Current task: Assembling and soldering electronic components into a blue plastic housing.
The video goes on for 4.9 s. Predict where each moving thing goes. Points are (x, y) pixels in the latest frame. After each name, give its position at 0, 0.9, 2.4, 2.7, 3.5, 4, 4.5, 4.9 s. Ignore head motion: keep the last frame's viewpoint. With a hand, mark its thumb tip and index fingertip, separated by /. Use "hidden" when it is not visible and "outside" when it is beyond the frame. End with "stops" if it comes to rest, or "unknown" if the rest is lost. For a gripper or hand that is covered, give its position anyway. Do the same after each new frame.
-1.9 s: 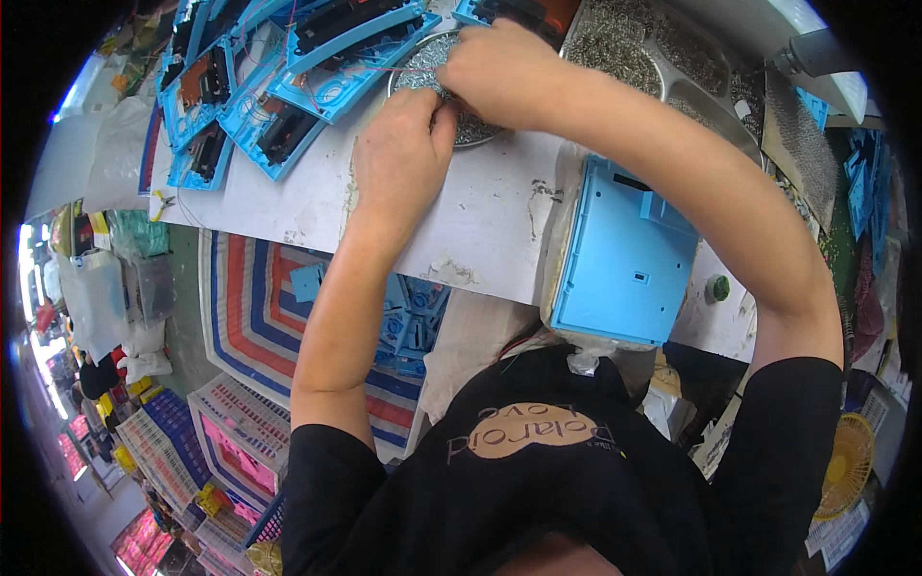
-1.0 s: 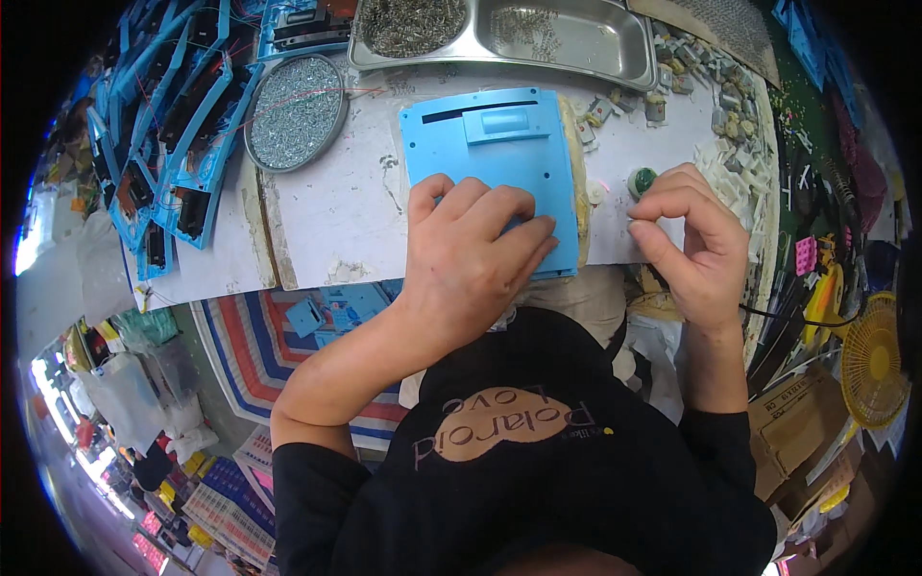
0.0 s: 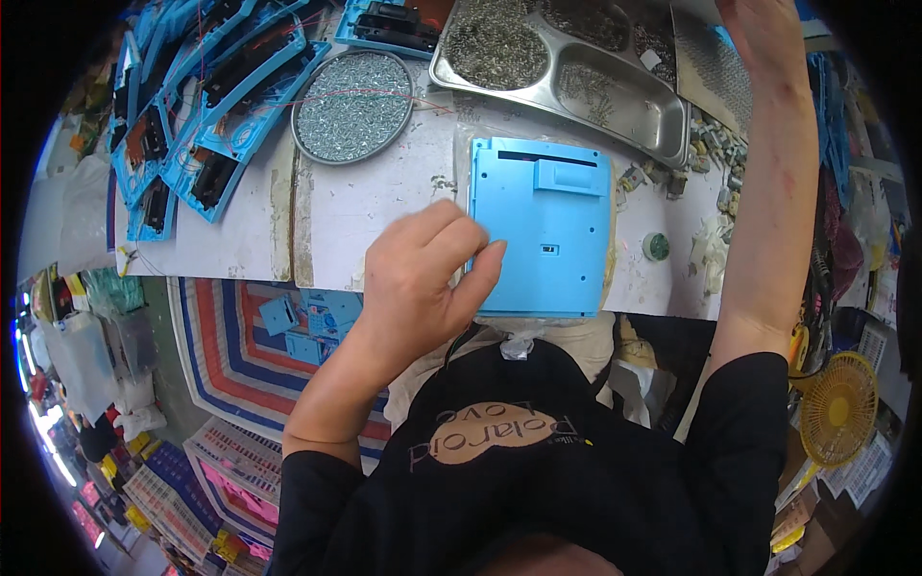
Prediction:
grey electric screwdriver: hidden (752, 250) (739, 378) (760, 374) (774, 300) (762, 155) (812, 216) (768, 245)
left hand: (491, 247)/(475, 258) (494, 248)/(497, 229) (557, 264)/(562, 255) (559, 265)/(566, 251) (556, 268)/(555, 256) (555, 273)/(557, 262) (554, 265)/(561, 249) (506, 250)/(508, 230)

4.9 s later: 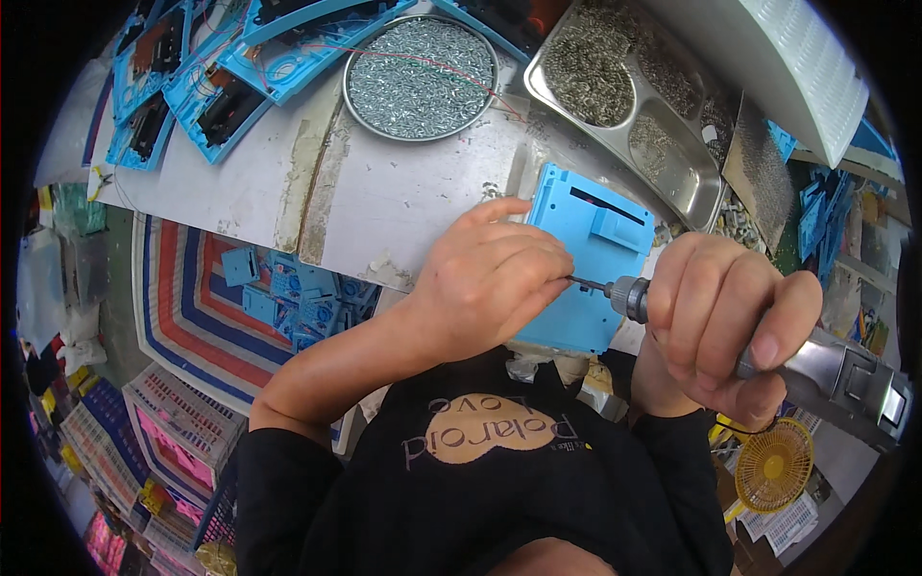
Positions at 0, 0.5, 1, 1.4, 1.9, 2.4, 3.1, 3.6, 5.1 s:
grey electric screwdriver: (785, 360) (752, 184) (765, 232) (741, 238) (748, 370) (674, 383) (684, 455) (642, 478) (757, 401)
left hand: (552, 281)/(567, 267) (424, 105)/(416, 101) (438, 97)/(425, 91) (502, 207)/(499, 193) (519, 286)/(516, 272) (452, 267)/(457, 252) (500, 320)/(498, 311) (484, 282)/(484, 261) (574, 306)/(599, 283)
right hand: (763, 421)/(767, 356) (672, 148)/(675, 128) (700, 200)/(699, 186) (670, 237)/(659, 179) (750, 436)/(738, 359) (549, 366)/(576, 310) (670, 495)/(663, 429) (595, 472)/(608, 416) (707, 375)/(704, 351)

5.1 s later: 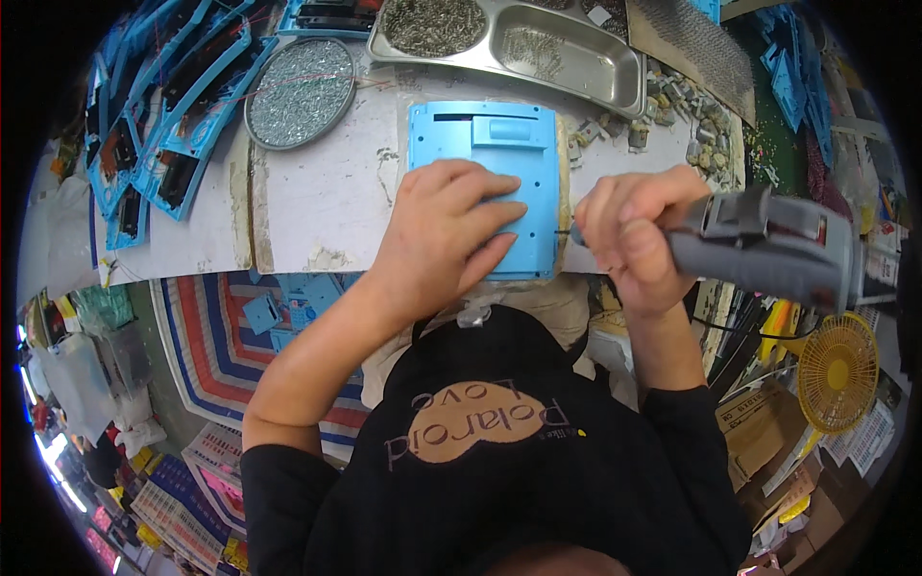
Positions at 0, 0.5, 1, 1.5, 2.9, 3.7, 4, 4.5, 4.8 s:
closed blue plastic housing: (483, 190) (248, 304) (312, 353) hidden hidden hidden hidden hidden hidden
grey electric screwdriver: (728, 242) (833, 146) (788, 39) hidden hidden hidden hidden hidden hidden
left hand: (501, 231)/(514, 196) (244, 323)/(240, 325) (146, 247)/(142, 239) unknown
right hand: (635, 233)/(634, 210) (804, 116)/(779, 70) (723, 28)/outside (673, 177)/(694, 125) (611, 241)/(591, 218) (504, 301)/(493, 256) (452, 303)/(438, 268) (523, 253)/(530, 232) unknown

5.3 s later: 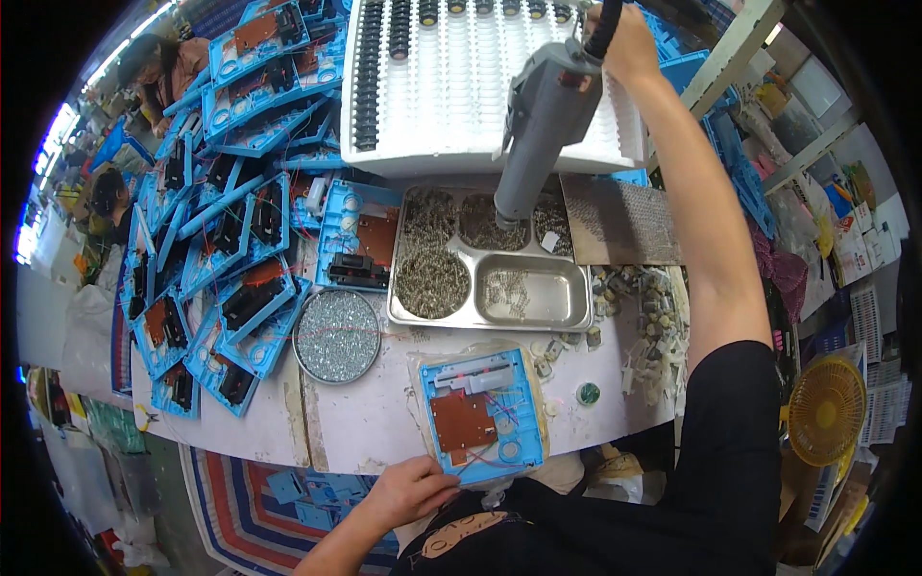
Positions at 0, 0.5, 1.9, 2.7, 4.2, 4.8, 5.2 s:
small round black speaker: hidden (526, 424) (509, 448) stops
white plastic latch piece: hidden hidden (643, 322) (588, 407) (516, 422) stops
left hand: (452, 494)/(456, 482) (451, 489)/(456, 479) (516, 279)/(511, 276) (546, 409)/(552, 403) (488, 416)/(488, 412) (476, 425)/(477, 415) (483, 421)/(487, 411)
right hand: (595, 13)/(595, 5) (543, 422)/(537, 415) (644, 329)/(644, 313) (581, 414)/(592, 392) (534, 428)/(526, 411) (624, 344)/(623, 334) (640, 299)/(651, 283)

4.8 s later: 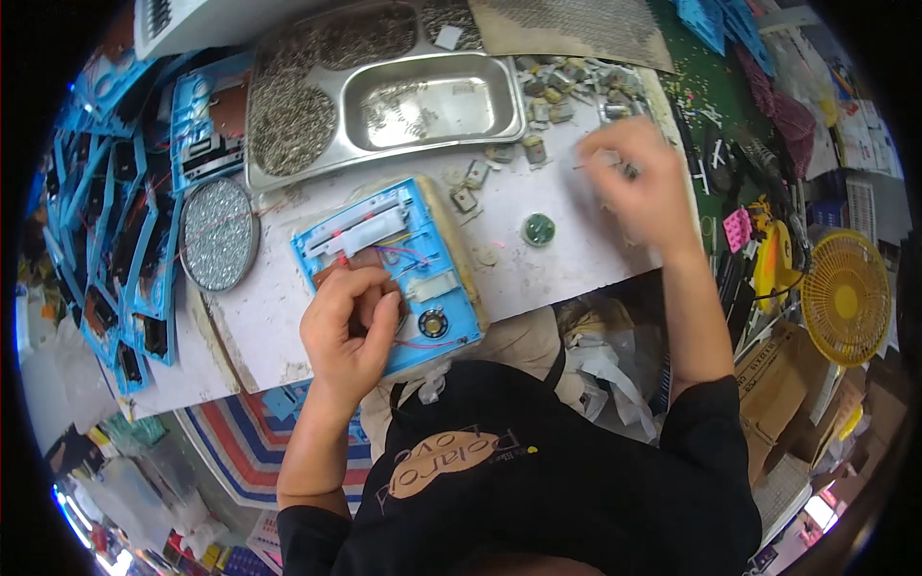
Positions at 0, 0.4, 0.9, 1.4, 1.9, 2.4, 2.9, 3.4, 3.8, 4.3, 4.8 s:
small grey metal solenoid: hidden (624, 104) (547, 238) (639, 188) (637, 188) (553, 220) (495, 308) (465, 320) (468, 340) (461, 336) (516, 291)
left hand: (390, 295)/(384, 282) (388, 291)/(386, 276) (517, 269)/(504, 266) (609, 184)/(588, 185) (530, 19)/(519, 12) (468, 303)/(479, 288) (454, 352)/(443, 321) (447, 341)/(426, 319) (436, 346)/(429, 338) (439, 348)/(432, 339) (408, 268)/(413, 254)
right hand: (589, 162)/(586, 148) (608, 107)/(622, 88) (551, 270)/(545, 221) (628, 220)/(644, 162) (633, 213)/(627, 162) (565, 237)/(548, 208) (501, 334)/(480, 276) (467, 344)/(446, 286) (468, 349)/(455, 321) (481, 344)/(457, 330) (529, 302)/(519, 278)

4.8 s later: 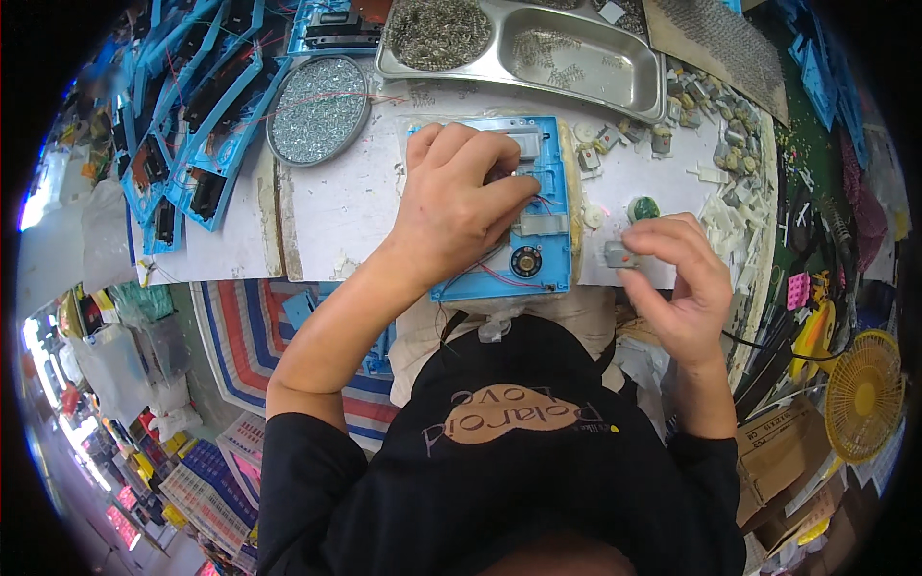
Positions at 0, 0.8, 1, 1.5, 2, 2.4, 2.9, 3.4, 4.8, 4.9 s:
small grey metal solenoid: (619, 255) (564, 209) (554, 192) (555, 182) (554, 182) (601, 163) (560, 179) (552, 183) (546, 180) (543, 183)
small white plastic lever: hidden hidden hidden hidden (534, 188) (582, 165) (542, 182) (534, 188) hidden hidden
left hand: (515, 201)/(530, 186) (463, 236)/(469, 210) (459, 233)/(470, 210) (465, 237)/(474, 211) (466, 234)/(473, 210) (530, 225)/(529, 206) (510, 244)/(516, 232) (468, 238)/(478, 221) (520, 184)/(530, 168) (518, 182)/(528, 168)
right hand: (624, 271)/(629, 242) (578, 227)/(570, 194) (573, 210)/(565, 177) (572, 199)/(566, 167) (573, 195)/(566, 166) (617, 186)/(614, 150) (580, 195)/(576, 164) (569, 196)/(566, 173) (556, 188)/(570, 181) (601, 194)/(616, 191)

